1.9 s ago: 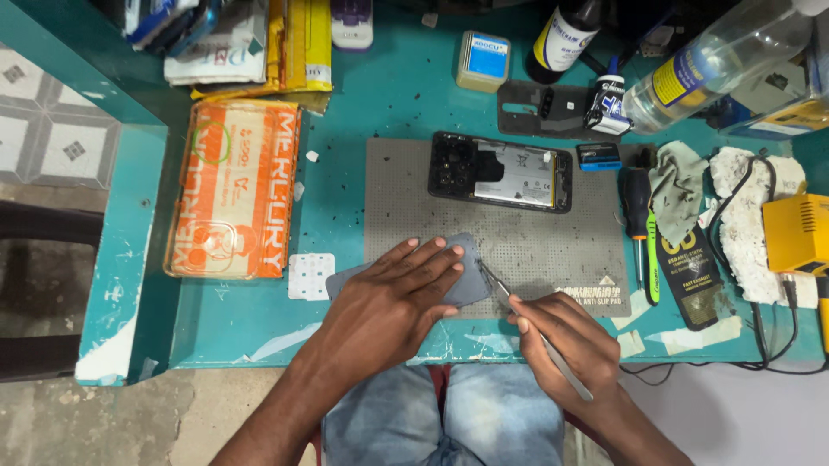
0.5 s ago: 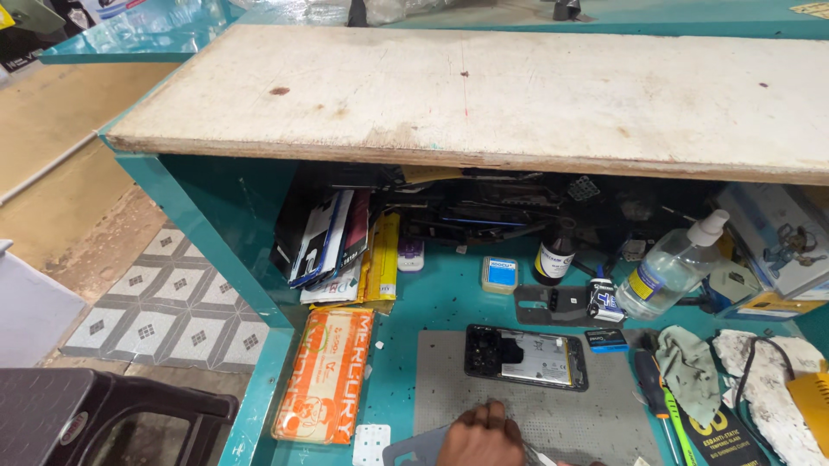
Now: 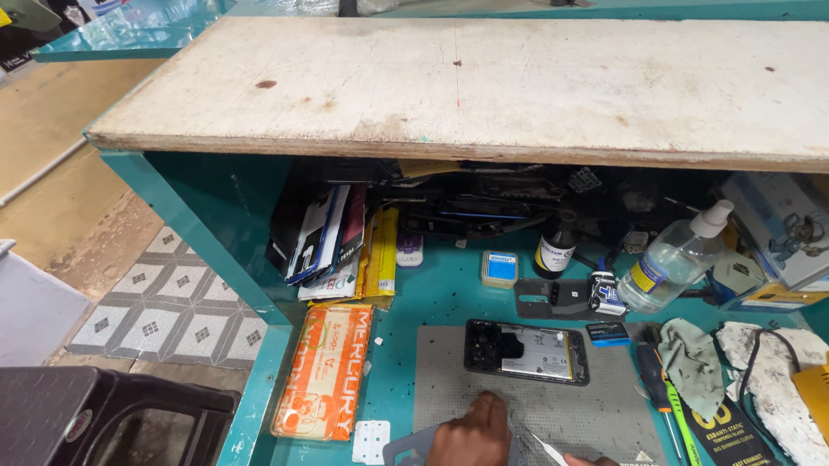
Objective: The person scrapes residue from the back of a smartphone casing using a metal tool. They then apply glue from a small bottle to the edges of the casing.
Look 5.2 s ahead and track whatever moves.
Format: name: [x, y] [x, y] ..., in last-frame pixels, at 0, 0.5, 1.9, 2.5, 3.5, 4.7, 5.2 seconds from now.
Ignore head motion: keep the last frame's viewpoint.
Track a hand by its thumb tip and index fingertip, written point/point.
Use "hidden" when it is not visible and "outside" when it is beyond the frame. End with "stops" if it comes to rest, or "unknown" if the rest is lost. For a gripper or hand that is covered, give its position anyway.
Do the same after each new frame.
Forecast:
blue-grey phone back cover: [447, 448] [455, 453] [459, 425] stops
slim metal scraping tool: hidden [553, 463] outside outside outside outside outside
left hand: [495, 419]/[492, 403] [480, 406]/[480, 402] [472, 420]/[470, 393] stops

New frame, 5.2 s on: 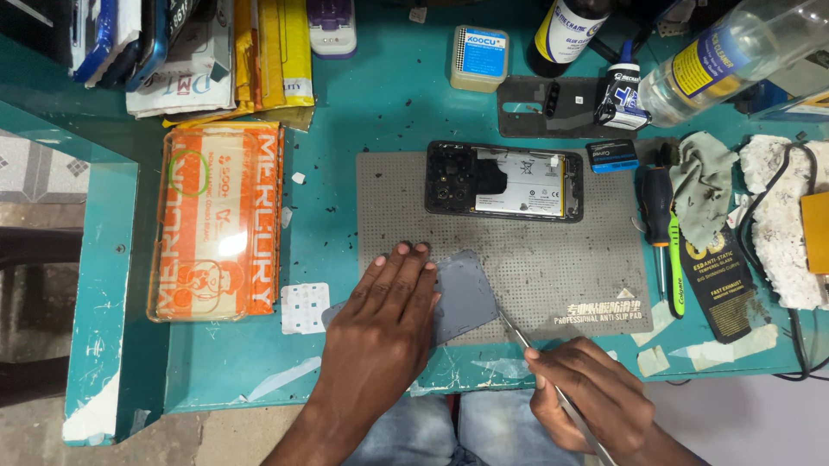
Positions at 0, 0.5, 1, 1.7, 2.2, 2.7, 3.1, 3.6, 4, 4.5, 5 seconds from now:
blue-grey phone back cover: [414, 308] [417, 309] [408, 307] [414, 295] [418, 301] [411, 301] [415, 310] [414, 317] [404, 310] [402, 313] [397, 313]
slim metal scraping tool: [557, 392] [558, 388] [603, 369] [607, 359] [616, 354] [614, 354] [616, 352] [566, 386] [541, 383] [516, 355] [508, 344]
left hand: [432, 300]/[429, 267] [427, 313]/[434, 281] [473, 320]/[490, 305] [487, 303]/[492, 287] [483, 303]/[493, 293] [476, 307]/[477, 299] [481, 326]/[478, 314] [415, 304]/[406, 286] [421, 315]/[409, 277] [428, 320]/[397, 272] [420, 325]/[394, 272]
right hand: [540, 356]/[536, 344] [540, 358]/[537, 346] [579, 347]/[570, 328] [587, 343]/[575, 322] [598, 336]/[584, 318] [598, 338]/[583, 318] [597, 336]/[583, 315] [545, 359]/[544, 344] [529, 359]/[519, 339] [504, 340]/[493, 315] [490, 321]/[483, 304]

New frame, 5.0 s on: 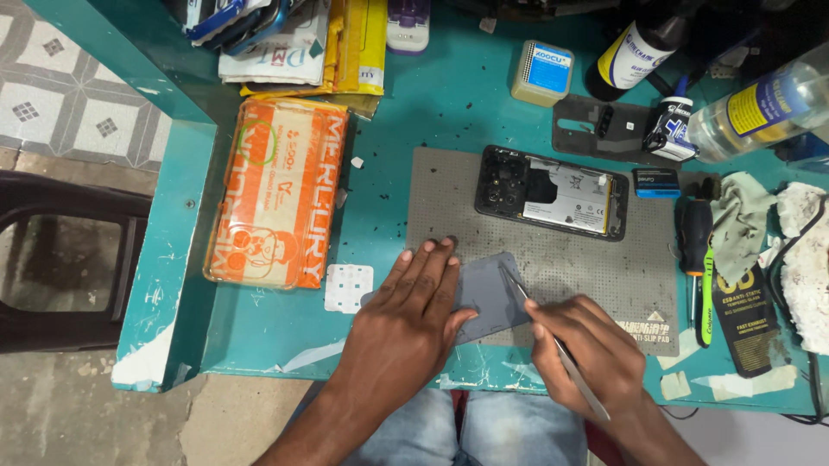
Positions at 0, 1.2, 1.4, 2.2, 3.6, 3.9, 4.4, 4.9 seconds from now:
blue-grey phone back cover: [449, 302] [444, 303] [444, 304] [445, 299] [445, 299] [434, 314] [456, 306] [529, 302]
slim metal scraping tool: [556, 343] [552, 344] [554, 347] [551, 340] [574, 369] [569, 341] [548, 335] [605, 341]
left hand: [470, 316]/[451, 262] [469, 317]/[449, 267] [468, 317]/[448, 268] [467, 315]/[447, 263] [442, 326]/[460, 308] [392, 286]/[402, 271] [390, 274]/[385, 285] [427, 278]/[424, 246]
right hand: [538, 320]/[535, 303] [533, 323]/[530, 305] [533, 325]/[529, 307] [531, 319]/[529, 305] [557, 359]/[543, 341] [552, 338]/[545, 310] [517, 350]/[514, 308] [567, 344]/[574, 321]

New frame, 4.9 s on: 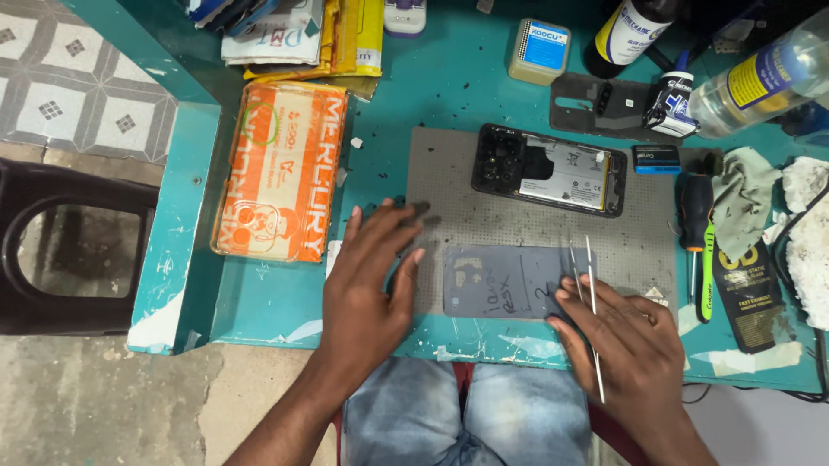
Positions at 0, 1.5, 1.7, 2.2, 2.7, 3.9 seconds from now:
blue-grey phone back cover: [521, 282] [547, 258] [546, 262] [551, 260] [550, 257] [539, 261]
slim metal scraping tool: [595, 318] [633, 338] [607, 352] [576, 366] [573, 380] [544, 385]
left hand: [419, 255]/[415, 224] [483, 320]/[483, 267] [487, 330]/[482, 272] [473, 306]/[484, 271] [474, 299]/[481, 264] [470, 302]/[478, 264]
right hand: [558, 323]/[564, 299] [627, 349]/[612, 302] [610, 385]/[585, 326] [545, 374]/[560, 335] [543, 359]/[549, 339] [529, 358]/[523, 345]

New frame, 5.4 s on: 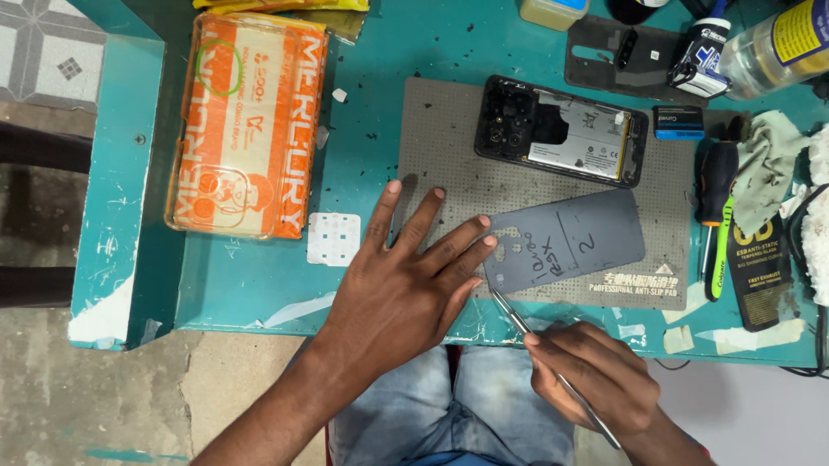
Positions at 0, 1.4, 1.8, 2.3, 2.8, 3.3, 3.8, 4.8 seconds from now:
slim metal scraping tool: [554, 368] [625, 357] [635, 349] [635, 349] [630, 349] [637, 347] [641, 348] [637, 354]
right hand: [538, 339]/[535, 327] [595, 326]/[601, 315] [609, 320]/[615, 312] [609, 323]/[611, 311] [605, 323]/[607, 311] [608, 320]/[611, 308] stops

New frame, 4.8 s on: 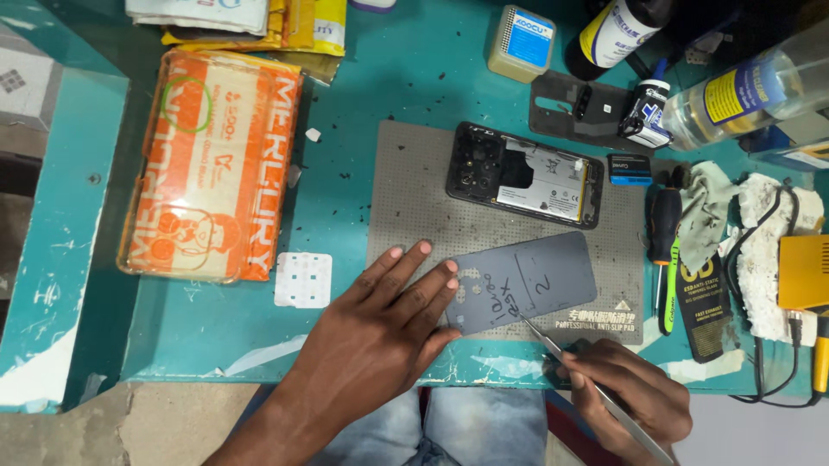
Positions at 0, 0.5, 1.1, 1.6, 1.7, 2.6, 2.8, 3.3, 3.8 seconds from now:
slim metal scraping tool: [597, 392] [592, 396] [589, 392] [576, 386] [586, 389] [587, 389] [586, 391] [591, 390] [631, 376]
left hand: [454, 341]/[447, 287] [452, 344]/[443, 292] [453, 344]/[440, 296] [452, 342]/[440, 293] [452, 342]/[441, 293] [452, 341]/[442, 289] [452, 339]/[442, 288] [453, 339]/[445, 285] [460, 327]/[485, 296]
right hand: [569, 363]/[574, 345] [565, 367]/[568, 352] [567, 367]/[571, 350] [560, 360]/[559, 345] [563, 365]/[563, 347] [571, 363]/[571, 349] [572, 361]/[571, 353] [574, 358]/[575, 350] [616, 359]/[608, 342]

